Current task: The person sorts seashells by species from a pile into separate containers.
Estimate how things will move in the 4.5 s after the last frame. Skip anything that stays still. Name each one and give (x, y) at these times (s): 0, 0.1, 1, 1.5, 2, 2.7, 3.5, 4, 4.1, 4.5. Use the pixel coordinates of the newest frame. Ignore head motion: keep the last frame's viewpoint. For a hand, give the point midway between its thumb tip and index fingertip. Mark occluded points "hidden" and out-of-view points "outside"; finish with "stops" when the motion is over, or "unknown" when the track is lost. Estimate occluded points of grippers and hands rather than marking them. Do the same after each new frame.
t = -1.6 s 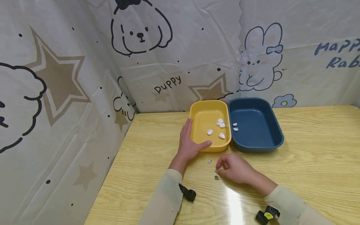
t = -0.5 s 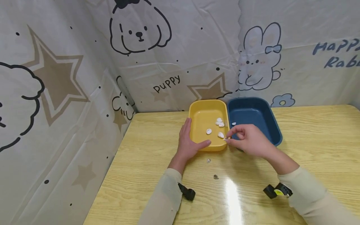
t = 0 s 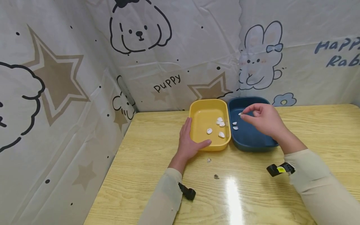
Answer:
small grey-white seashell: (240, 114) (241, 113) (242, 113) (234, 117) stops
right hand: (239, 115) (240, 114) (241, 113) (244, 114) (239, 120) (227, 146) (218, 169) (214, 175) stops

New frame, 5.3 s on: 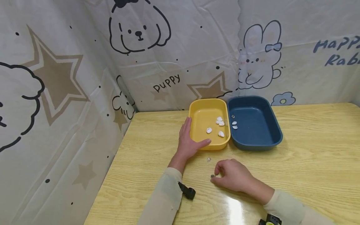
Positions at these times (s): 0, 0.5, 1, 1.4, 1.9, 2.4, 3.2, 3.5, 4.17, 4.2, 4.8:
dark grey-brown seashell: (213, 176) (211, 176) (211, 177) (211, 177) (213, 173) (219, 160) (238, 127) (239, 118) (241, 113) stops
right hand: (213, 176) (211, 175) (210, 176) (210, 177) (211, 172) (217, 159) (235, 128) (236, 119) (240, 113) stops

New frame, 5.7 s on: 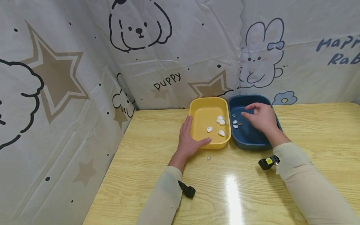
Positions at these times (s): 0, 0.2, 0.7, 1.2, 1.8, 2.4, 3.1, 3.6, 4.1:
right hand: (241, 111) (239, 111) (231, 124) (222, 146) (212, 157) (209, 160) (206, 160) stops

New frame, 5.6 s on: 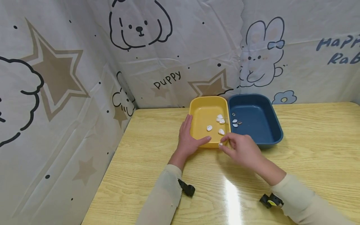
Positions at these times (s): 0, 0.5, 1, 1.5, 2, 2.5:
small white seashell: (221, 144) (236, 122) (242, 112) (245, 110) (246, 111) (245, 123)
right hand: (219, 144) (234, 122) (240, 112) (243, 110) stops

